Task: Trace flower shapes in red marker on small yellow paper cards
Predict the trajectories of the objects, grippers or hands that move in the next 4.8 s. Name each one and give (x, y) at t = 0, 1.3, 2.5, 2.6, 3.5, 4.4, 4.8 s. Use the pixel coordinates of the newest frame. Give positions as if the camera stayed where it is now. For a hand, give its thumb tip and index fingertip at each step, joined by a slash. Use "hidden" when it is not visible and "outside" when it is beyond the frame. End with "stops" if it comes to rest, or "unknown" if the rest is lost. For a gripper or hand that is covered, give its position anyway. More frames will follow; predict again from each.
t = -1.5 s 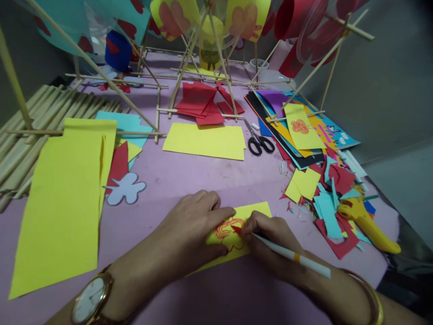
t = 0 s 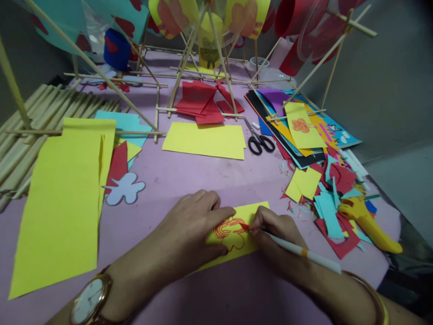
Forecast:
white marker with red tip: (288, 246) (285, 251) (273, 253) (272, 253) (271, 253) (280, 250) (279, 251)
right hand: (257, 234)/(258, 238) (256, 240)/(256, 244) (247, 239)/(245, 243) (245, 239)/(243, 244) (243, 239)/(244, 246) (253, 240)/(251, 244) (253, 238)/(251, 244)

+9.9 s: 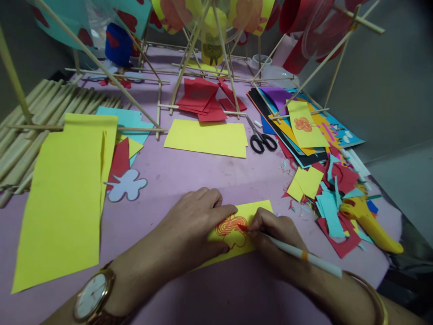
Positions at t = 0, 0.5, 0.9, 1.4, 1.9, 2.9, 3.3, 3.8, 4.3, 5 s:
white marker with red tip: (288, 248) (284, 255) (284, 255) (289, 256) (281, 258) (281, 259) (285, 256) (296, 252) (289, 258) (290, 255)
right hand: (259, 235)/(256, 241) (254, 240)/(252, 245) (255, 240)/(252, 245) (257, 241)/(256, 248) (252, 245)/(251, 249) (252, 246)/(248, 253) (256, 243)/(255, 249) (262, 237)/(261, 244) (259, 244)/(260, 251) (260, 242)/(261, 249)

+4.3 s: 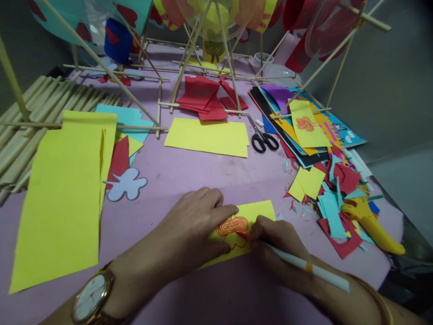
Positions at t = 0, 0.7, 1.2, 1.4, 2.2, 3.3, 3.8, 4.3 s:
white marker with red tip: (291, 259) (292, 256) (292, 255) (291, 255) (284, 271) (277, 273) (276, 275) (275, 277)
right hand: (261, 245)/(262, 251) (261, 243)/(263, 250) (261, 242)/(261, 248) (260, 241)/(260, 246) (254, 247)/(252, 254) (244, 246)/(245, 258) (243, 249)/(242, 258) (243, 253)/(244, 265)

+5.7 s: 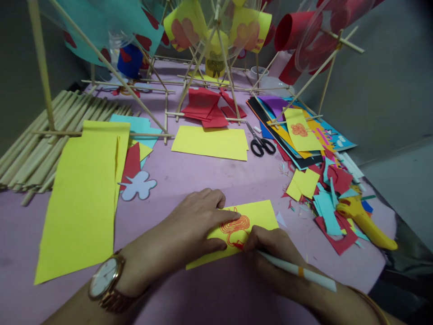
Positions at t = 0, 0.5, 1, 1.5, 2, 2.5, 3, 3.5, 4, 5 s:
right hand: (255, 255)/(254, 262) (257, 250)/(256, 257) (255, 251)/(255, 256) (253, 243)/(254, 250) (254, 244)/(253, 253) (253, 248)/(251, 254) (250, 255)/(249, 261) (257, 255)/(255, 259) (258, 249)/(259, 256) (254, 247)/(253, 253)

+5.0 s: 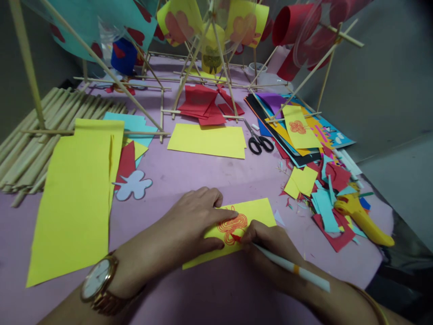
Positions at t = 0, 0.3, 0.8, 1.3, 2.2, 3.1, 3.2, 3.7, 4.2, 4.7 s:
white marker with red tip: (279, 261) (279, 262) (283, 259) (287, 258) (286, 256) (294, 257) (294, 257) (295, 260) (292, 260) (288, 260)
right hand: (251, 246)/(250, 252) (252, 251)/(251, 256) (255, 249)/(253, 254) (256, 240)/(255, 248) (257, 239)/(254, 247) (263, 243)/(263, 247) (264, 243)/(263, 249) (264, 248)/(262, 254) (262, 250)/(259, 257) (259, 248)/(259, 255)

